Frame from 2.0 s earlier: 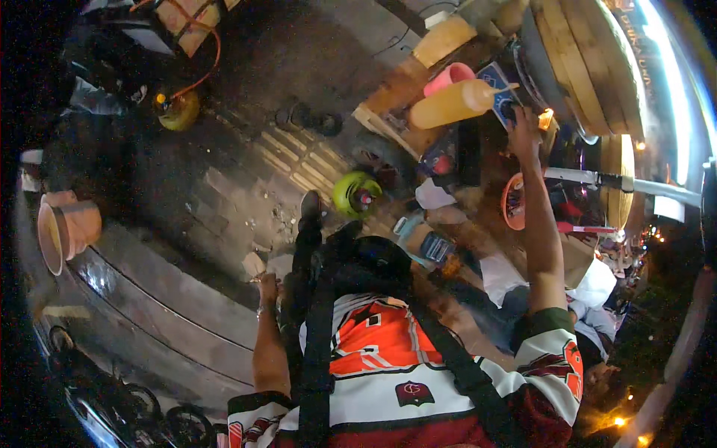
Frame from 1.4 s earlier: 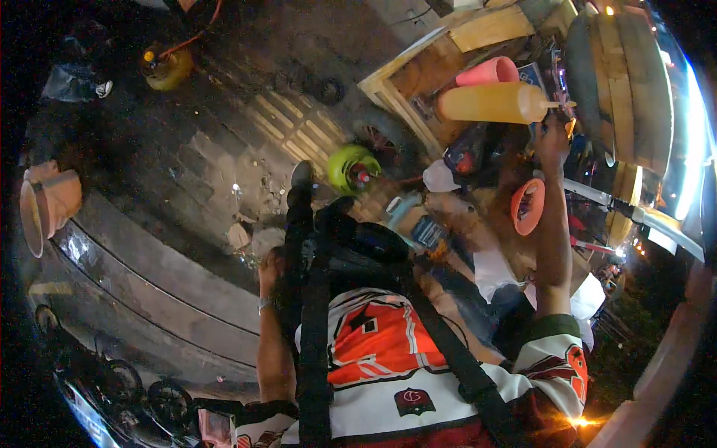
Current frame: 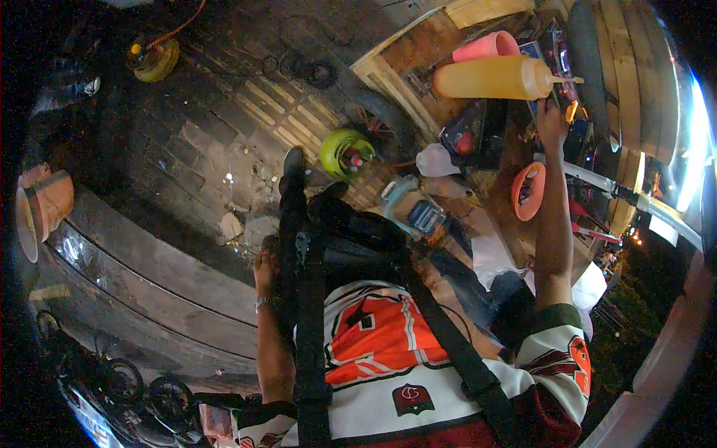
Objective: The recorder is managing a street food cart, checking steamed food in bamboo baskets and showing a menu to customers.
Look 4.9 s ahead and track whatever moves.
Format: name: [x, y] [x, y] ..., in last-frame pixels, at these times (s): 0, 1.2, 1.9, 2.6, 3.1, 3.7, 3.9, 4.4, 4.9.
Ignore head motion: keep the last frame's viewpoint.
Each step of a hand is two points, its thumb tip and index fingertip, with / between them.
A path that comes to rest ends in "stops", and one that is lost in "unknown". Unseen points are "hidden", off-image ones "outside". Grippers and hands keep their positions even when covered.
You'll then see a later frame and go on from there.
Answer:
left hand: [268, 247]/[272, 247] [269, 244]/[270, 243] [260, 233]/[262, 236] [361, 40]/[356, 51] [433, 234]/[446, 204] [425, 261]/[465, 230] [423, 257]/[463, 230] [436, 250]/[465, 232] [433, 256]/[460, 242]
right hand: [541, 96]/[546, 102] [539, 100]/[550, 107] [537, 133]/[539, 142] [480, 281]/[474, 276] [460, 279]/[476, 264] [445, 263]/[462, 238] [433, 259]/[445, 229] [433, 257]/[444, 228] [431, 272]/[446, 244]

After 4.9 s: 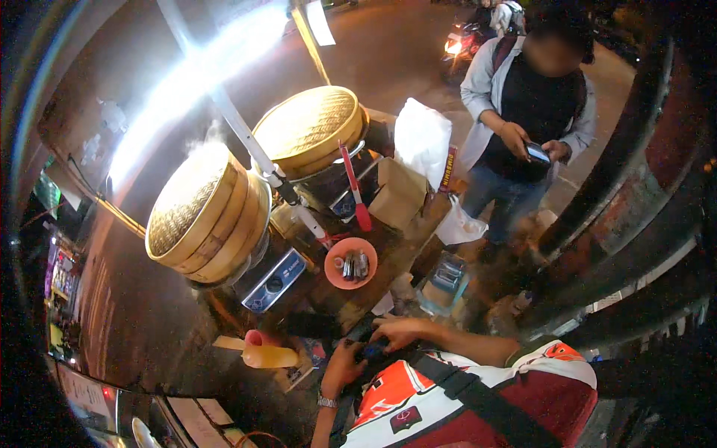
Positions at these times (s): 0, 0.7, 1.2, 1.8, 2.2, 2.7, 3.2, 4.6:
left hand: [365, 360]/[360, 341] [365, 359]/[361, 343] [351, 378]/[349, 373] [352, 375]/[349, 367] [359, 371]/[354, 366] [371, 370]/[368, 364] [383, 368]/[380, 361] [376, 379]/[373, 377]
right hand: [388, 350]/[371, 342] [386, 349]/[375, 338] [366, 369]/[354, 364] [367, 344]/[362, 341] [366, 360]/[344, 366] [387, 357]/[373, 360] [404, 351]/[396, 350] [427, 325]/[425, 321]

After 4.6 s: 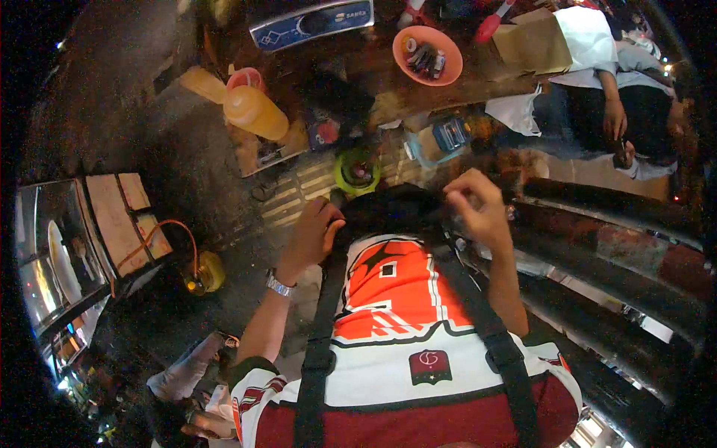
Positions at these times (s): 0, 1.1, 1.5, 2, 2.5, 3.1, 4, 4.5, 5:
left hand: [343, 220]/[339, 215] [221, 180]/[223, 166] [208, 187]/[200, 177] [229, 178]/[219, 161] [238, 173]/[227, 153] [227, 160]/[214, 159] [220, 159]/[202, 148] [233, 149]/[222, 138] [233, 158]/[217, 155]
right hand: [450, 196]/[451, 191] [421, 120]/[422, 90] [419, 116]/[405, 87] [424, 121]/[412, 95] [443, 156]/[442, 150] [432, 114]/[438, 94] [401, 104]/[416, 97] [415, 104]/[430, 101] [414, 107]/[429, 101]

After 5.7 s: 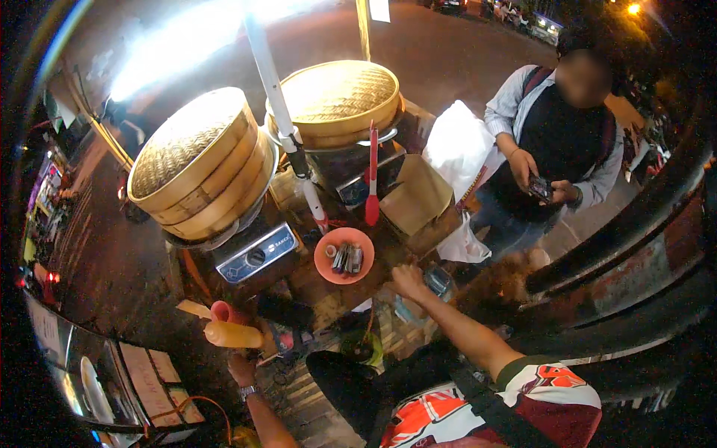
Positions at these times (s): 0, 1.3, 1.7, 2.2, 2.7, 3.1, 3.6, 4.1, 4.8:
right hand: [385, 281]/[398, 274] [388, 278]/[401, 267] [387, 279]/[401, 268] [385, 281]/[397, 271] [384, 281]/[397, 271] [384, 280]/[397, 270] [379, 280]/[393, 272] [374, 283]/[383, 277] [382, 284]/[382, 280]

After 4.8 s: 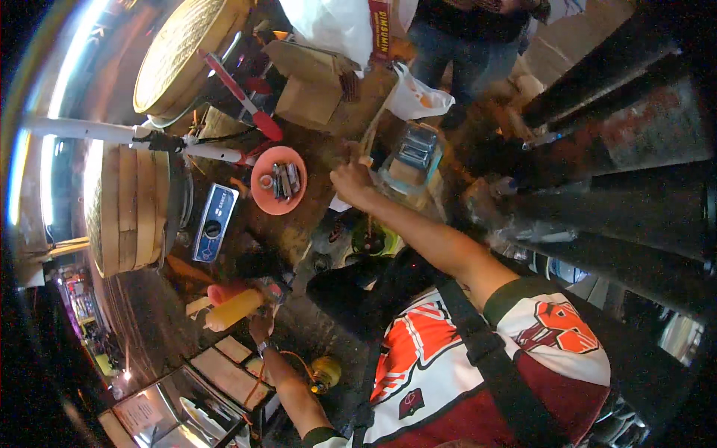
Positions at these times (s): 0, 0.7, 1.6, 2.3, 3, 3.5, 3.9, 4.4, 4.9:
left hand: [271, 303]/[257, 315] [276, 302]/[263, 302] [272, 299]/[253, 302] [278, 302]/[262, 302] [274, 300]/[264, 299] [274, 302]/[267, 304] [274, 303]/[264, 304] [278, 299]/[266, 298] [277, 303]/[267, 306]
right hand: [339, 183]/[338, 179] [340, 177]/[344, 165] [345, 175]/[354, 158] [343, 178]/[352, 160] [349, 177]/[357, 159] [342, 176]/[350, 156] [340, 180]/[344, 154] stops

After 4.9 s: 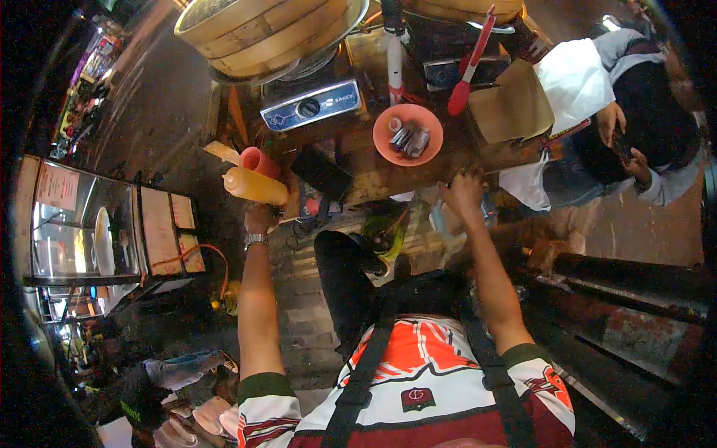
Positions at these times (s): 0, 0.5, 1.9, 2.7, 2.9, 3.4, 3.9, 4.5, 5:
left hand: [278, 216]/[267, 210] [278, 215]/[265, 208] [271, 217]/[262, 208] [220, 198]/[221, 202] [157, 137]/[156, 134] [193, 38]/[196, 23] [200, 40]/[203, 24] [190, 24]/[200, 8] [196, 31]/[193, 19]
right hand: [441, 181]/[460, 168] [437, 184]/[458, 166] [436, 187]/[454, 174] [447, 183]/[460, 177] [437, 179]/[451, 174] [442, 181]/[449, 178] stops

